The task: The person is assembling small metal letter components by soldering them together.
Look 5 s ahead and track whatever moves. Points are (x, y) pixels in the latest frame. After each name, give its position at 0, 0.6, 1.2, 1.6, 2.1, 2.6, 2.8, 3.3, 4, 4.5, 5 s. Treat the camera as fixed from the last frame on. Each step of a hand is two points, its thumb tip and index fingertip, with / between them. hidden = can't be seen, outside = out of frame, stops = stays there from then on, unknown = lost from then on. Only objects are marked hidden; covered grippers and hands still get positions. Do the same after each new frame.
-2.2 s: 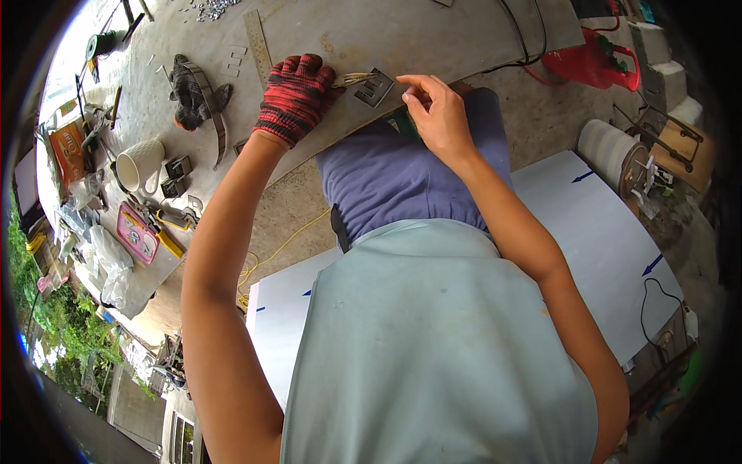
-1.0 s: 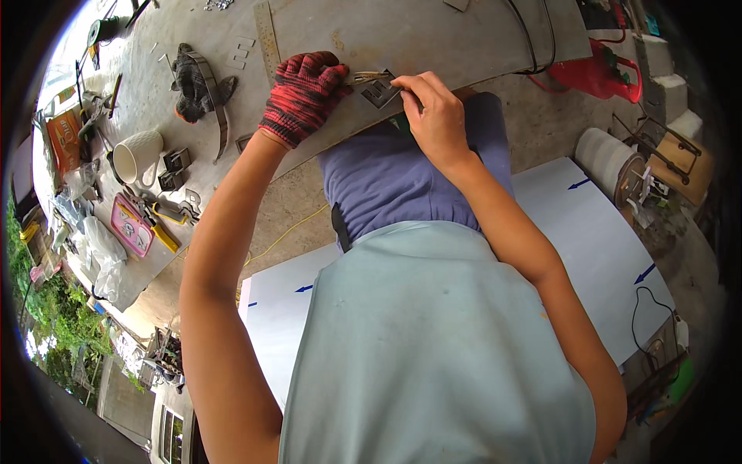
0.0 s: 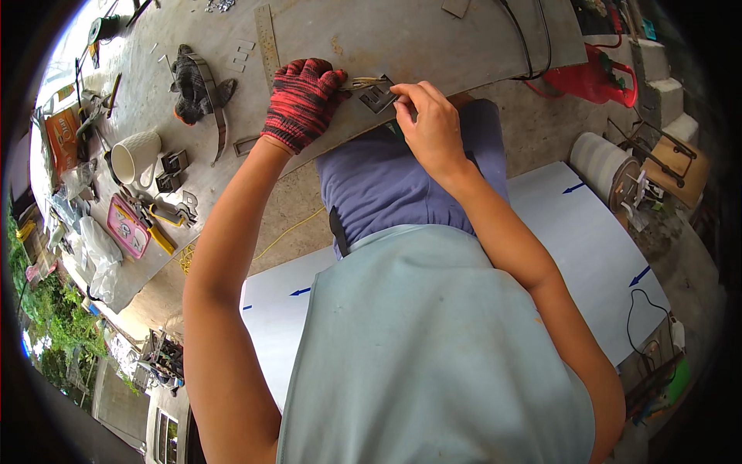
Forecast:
thin flux applicator strip: hidden hidden hidden hidden outside hidden hidden hidden (437, 95) (420, 100) (416, 105)
right hand: (400, 104)/(396, 95) (400, 104)/(396, 94) (395, 91)/(396, 85) (427, 71)/(430, 66) outside outside outside outside (455, 104)/(458, 100) (428, 114)/(435, 107) (419, 114)/(426, 107)

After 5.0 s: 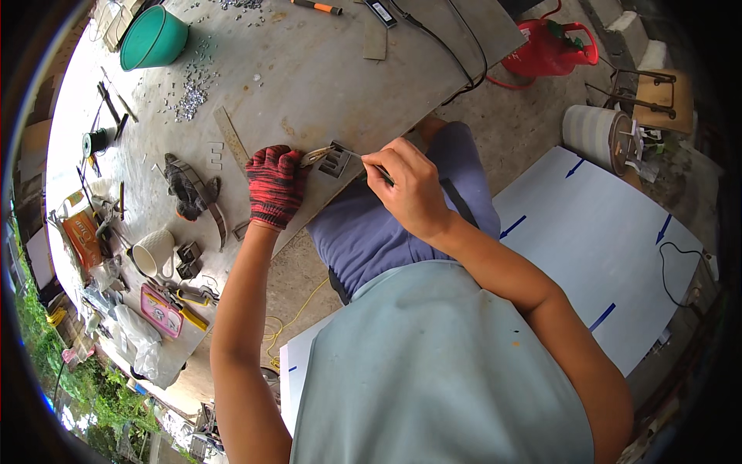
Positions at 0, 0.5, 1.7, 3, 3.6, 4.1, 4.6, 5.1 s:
thin flux applicator strip: (365, 160) (363, 160) (365, 159) outside outside hidden hidden hidden
green-handled soldering iron: outside outside outside outside outside outside (425, 32) (424, 187)
right hand: (372, 167)/(373, 160) (370, 168)/(368, 159) (372, 168)/(371, 159) outside outside outside (471, 60)/(473, 39) (472, 200)/(472, 175)

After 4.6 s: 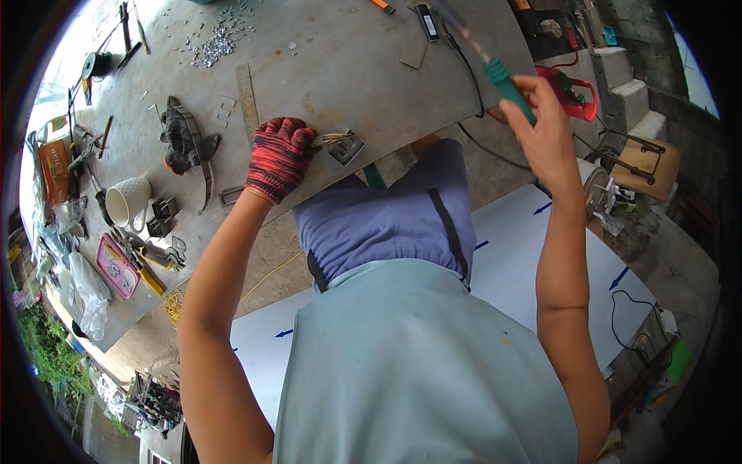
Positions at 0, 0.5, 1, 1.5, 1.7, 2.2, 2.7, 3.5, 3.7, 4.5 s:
green-handled soldering iron: (492, 66) (446, 188) (427, 190) (418, 188) (417, 186) (419, 183) (423, 181) (430, 186) stops
right hand: (505, 97)/(511, 80) (472, 216)/(477, 194) (450, 221)/(457, 205) (452, 227)/(449, 202) (451, 225)/(449, 202) (453, 224)/(450, 195) (444, 220)/(447, 191) (450, 219)/(449, 208) (451, 218)/(450, 207) (436, 213)/(445, 200)

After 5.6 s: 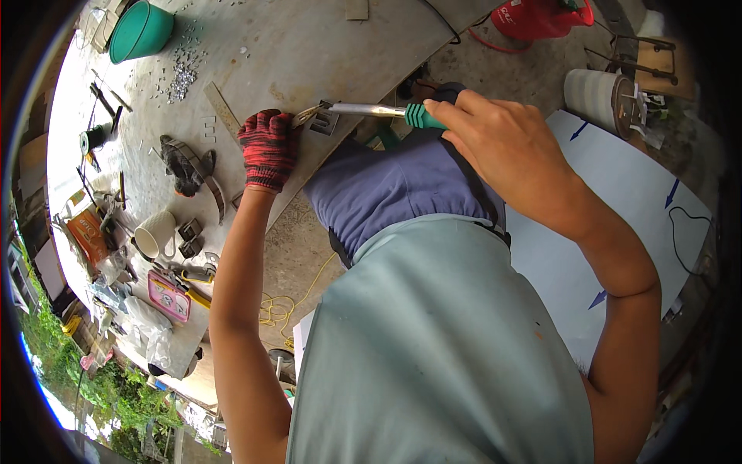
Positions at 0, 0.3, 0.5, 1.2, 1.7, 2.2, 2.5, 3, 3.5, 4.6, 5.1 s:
small metal pliers: (301, 117) (305, 113) (306, 113) (308, 114) (307, 112) (305, 113) (302, 112) (297, 109) (288, 113) (310, 152) (309, 142)
metal letter E piece: (323, 121) (328, 117) (329, 116) (329, 117) (328, 117) (326, 118) (322, 118) (315, 117) (308, 119) (316, 125) (316, 124)
green-handled soldering iron: (406, 113) (398, 106) (398, 105) (397, 104) (396, 103) (398, 105) (394, 106) (400, 108) (404, 105) (435, 68) (427, 101)
left hand: (298, 125)/(288, 115) (300, 123)/(291, 112) (301, 122)/(292, 111) (304, 129)/(296, 117) (300, 124)/(294, 112) (299, 126)/(294, 112) (298, 125)/(291, 113) (289, 124)/(284, 113) (285, 127)/(276, 115) (312, 170)/(306, 170) (307, 153)/(302, 165)
right hand: (470, 131)/(456, 118) (462, 117)/(432, 95) (460, 113)/(433, 94) (464, 110)/(438, 93) (464, 111)/(435, 90) (463, 115)/(445, 101) (456, 117)/(449, 110) (448, 119)/(447, 115) (454, 119)/(440, 105) (473, 95)/(465, 66) (466, 130)/(455, 98)

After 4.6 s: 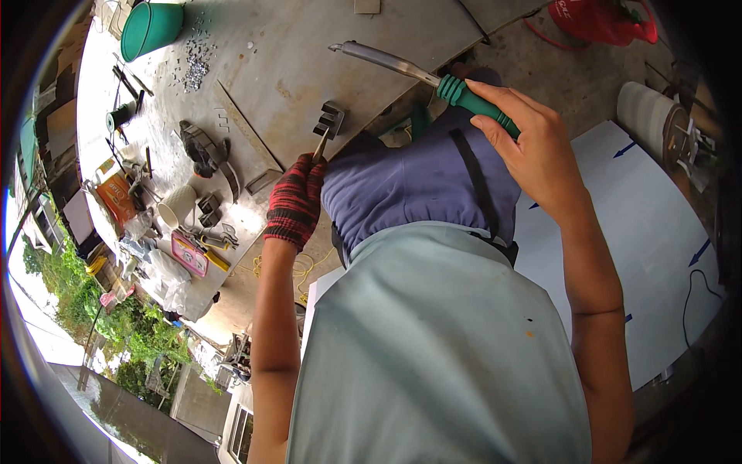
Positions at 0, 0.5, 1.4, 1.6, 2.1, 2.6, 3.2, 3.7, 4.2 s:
small metal pliers: (320, 147) (322, 135) (318, 132) (318, 132) (318, 128) stops
green-handled soldering iron: (439, 85) (429, 120) (433, 117) (432, 117) (431, 121) (430, 127) stops
left hand: (319, 167)/(316, 163) (317, 148)/(315, 156) (315, 151)/(297, 152) (314, 148)/(296, 150) (314, 144)/(294, 148) (314, 142)/(295, 150) (315, 138)/(296, 149) (314, 137)/(293, 148) (318, 132)/(297, 144)
right hand: (481, 120)/(477, 85) (468, 157)/(461, 119) (470, 153)/(465, 117) (470, 154)/(465, 117) (471, 157)/(465, 121) (469, 164)/(463, 126) unknown

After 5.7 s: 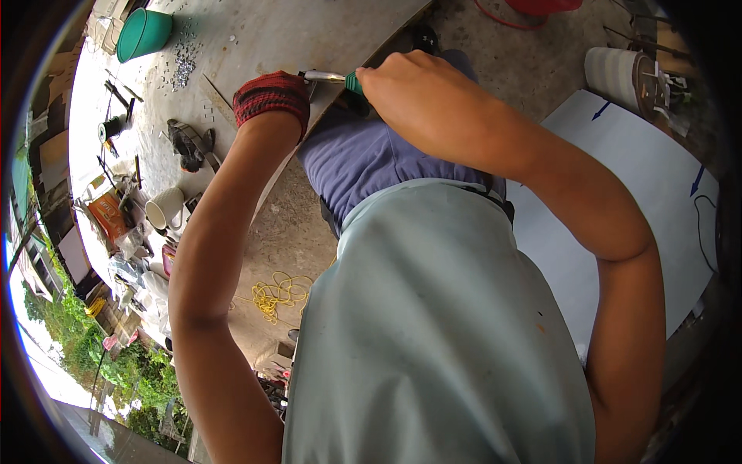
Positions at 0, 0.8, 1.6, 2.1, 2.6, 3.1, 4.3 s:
green-handled soldering iron: (345, 80) (350, 82) (349, 81) (349, 82) (350, 85) (417, 0) (436, 22)
right hand: (391, 99)/(386, 95) (392, 104)/(386, 101) (393, 111)/(384, 108) (388, 105)/(381, 102) (390, 112)/(383, 109) (457, 40)/(447, 4) (474, 58)/(468, 27)

